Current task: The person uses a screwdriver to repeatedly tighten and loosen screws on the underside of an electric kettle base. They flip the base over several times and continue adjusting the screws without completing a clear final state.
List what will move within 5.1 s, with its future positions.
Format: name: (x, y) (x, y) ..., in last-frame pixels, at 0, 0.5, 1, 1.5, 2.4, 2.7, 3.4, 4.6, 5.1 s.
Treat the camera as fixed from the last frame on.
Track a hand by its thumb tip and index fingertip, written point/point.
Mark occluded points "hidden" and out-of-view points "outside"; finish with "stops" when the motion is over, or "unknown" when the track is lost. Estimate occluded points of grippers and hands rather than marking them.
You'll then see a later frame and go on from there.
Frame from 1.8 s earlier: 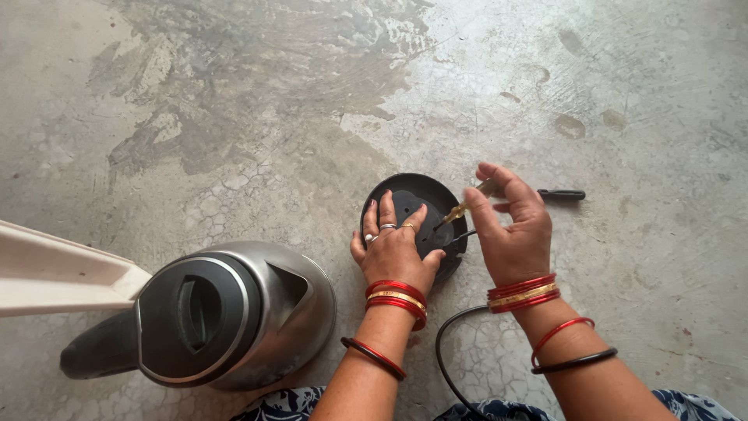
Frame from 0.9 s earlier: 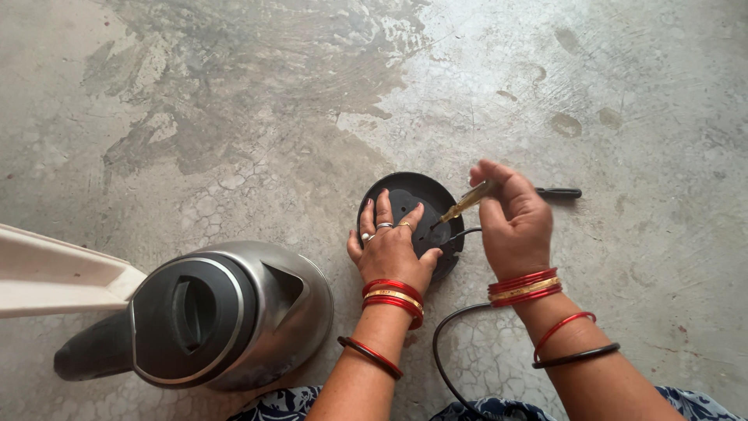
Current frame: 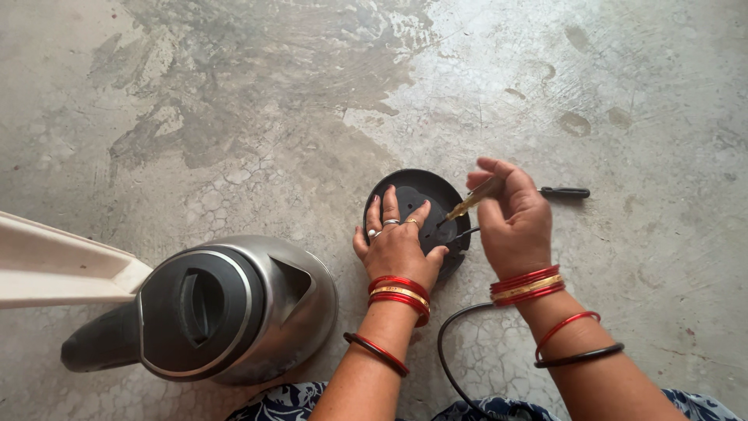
translucent yellow tester screwdriver: (471, 199) (472, 201) (466, 197) (469, 196) (475, 201) (473, 202) (461, 209) (467, 219) (461, 222)
left hand: (444, 253)/(427, 205) (444, 254)/(427, 206) (444, 252)/(427, 204) (444, 253)/(426, 205) (444, 252)/(427, 205) (445, 252)/(427, 205) (445, 253)/(427, 206) (403, 228)/(347, 194) (415, 255)/(376, 207)
right hand: (481, 190)/(479, 158) (477, 187)/(472, 153) (464, 188)/(486, 166) (477, 190)/(493, 158) (483, 194)/(490, 171) (479, 197)/(485, 173) (463, 210)/(464, 195) (475, 213)/(489, 208) (466, 221)/(478, 211)

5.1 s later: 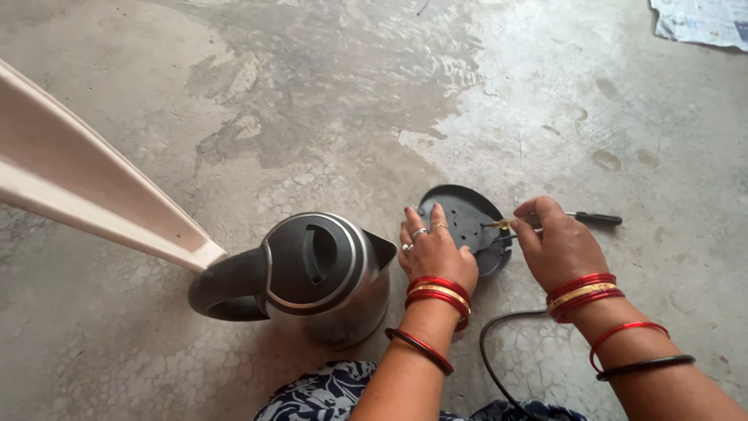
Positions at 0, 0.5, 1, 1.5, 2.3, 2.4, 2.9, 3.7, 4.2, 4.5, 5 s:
translucent yellow tester screwdriver: (510, 223) (505, 223) (499, 228) (499, 231) (496, 226) (496, 226) (498, 224) (491, 220) (501, 216) (498, 210) (500, 209)
left hand: (465, 250)/(432, 206) (464, 253)/(440, 209) (433, 252)/(406, 211) (458, 241)/(430, 232) (460, 239)/(434, 216) stops
right hand: (515, 222)/(525, 216) (509, 222)/(518, 217) (507, 223)/(515, 217) (509, 225)/(515, 220) (506, 223)/(512, 218) (507, 222)/(513, 216) (506, 220)/(511, 212) (492, 214)/(503, 198) (503, 203)/(528, 191) (501, 204)/(510, 183) (506, 199)/(515, 175)

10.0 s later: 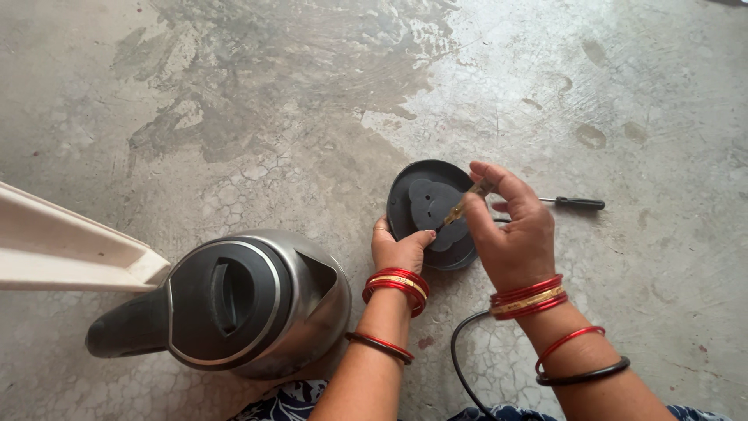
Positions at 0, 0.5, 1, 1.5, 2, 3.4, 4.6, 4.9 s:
round black kettle base with cord: (436, 214) (436, 213) (435, 212) (439, 213) (480, 241) (453, 224) (421, 192) (421, 194)
translucent yellow tester screwdriver: (463, 206) (463, 205) (459, 205) (488, 207) (570, 248) (585, 213) (431, 275) (429, 284)
left hand: (432, 231)/(401, 208) (433, 230)/(402, 206) (433, 229)/(402, 206) (433, 224)/(407, 205) (467, 255)/(482, 251) (434, 218)/(405, 206) (387, 203)/(376, 191) (386, 205)/(377, 189)
right hand: (470, 193)/(474, 164) (466, 197)/(476, 162) (462, 190)/(472, 166) (518, 190)/(522, 166) (604, 248)/(607, 242) (608, 235)/(603, 228) (453, 278)/(441, 244) (444, 281)/(428, 247)

